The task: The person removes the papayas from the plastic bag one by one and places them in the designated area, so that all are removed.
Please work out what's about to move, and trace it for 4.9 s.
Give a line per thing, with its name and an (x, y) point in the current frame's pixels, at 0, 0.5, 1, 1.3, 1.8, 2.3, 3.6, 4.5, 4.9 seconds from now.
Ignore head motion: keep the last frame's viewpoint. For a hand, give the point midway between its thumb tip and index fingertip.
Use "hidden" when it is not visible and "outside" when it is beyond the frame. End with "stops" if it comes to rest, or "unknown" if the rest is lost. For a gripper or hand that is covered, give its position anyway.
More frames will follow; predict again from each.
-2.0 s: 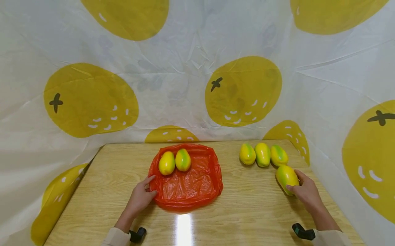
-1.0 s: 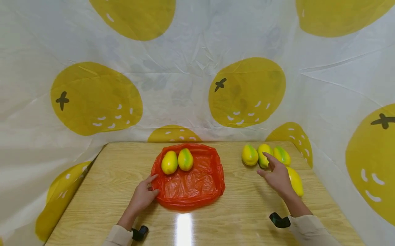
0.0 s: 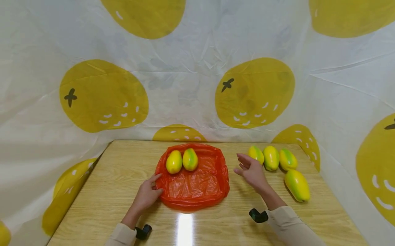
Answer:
yellow papaya with green stripe: (190, 160) (190, 160) (190, 160) (190, 160) (190, 160) (190, 160) (190, 159) (201, 161) (206, 161)
right hand: (240, 162) (232, 161) (223, 162) (217, 161) (209, 161) (203, 160) (194, 157) (205, 160) (211, 161)

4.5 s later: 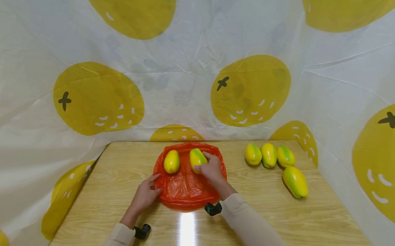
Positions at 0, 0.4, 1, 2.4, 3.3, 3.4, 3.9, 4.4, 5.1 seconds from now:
yellow papaya with green stripe: (198, 161) (203, 161) (212, 161) (236, 171) (252, 173) (253, 174) (259, 176) (264, 177) (271, 180)
right hand: (203, 159) (208, 160) (217, 161) (242, 170) (257, 174) (259, 174) (265, 175) (270, 177) (278, 180)

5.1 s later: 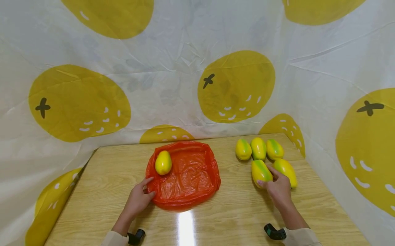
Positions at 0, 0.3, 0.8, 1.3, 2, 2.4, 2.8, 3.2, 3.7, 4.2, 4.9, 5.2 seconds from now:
right hand: (268, 174) (270, 175) (271, 176) (271, 176) (272, 175) (272, 176) (272, 177) (264, 172) (227, 167) (195, 165) (171, 160) (168, 161)

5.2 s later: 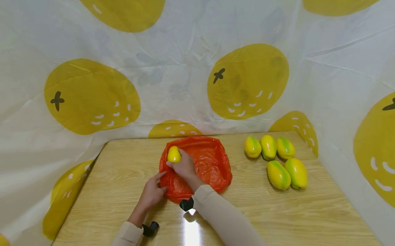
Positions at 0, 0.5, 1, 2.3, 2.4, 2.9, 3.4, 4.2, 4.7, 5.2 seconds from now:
mostly yellow papaya: (174, 156) (176, 157) (181, 159) (225, 165) (229, 165) (243, 166) (253, 168) (258, 171) (257, 172) (257, 174)
right hand: (177, 156) (180, 157) (187, 159) (233, 168) (237, 169) (250, 169) (262, 171) (267, 173) (265, 174) (264, 175)

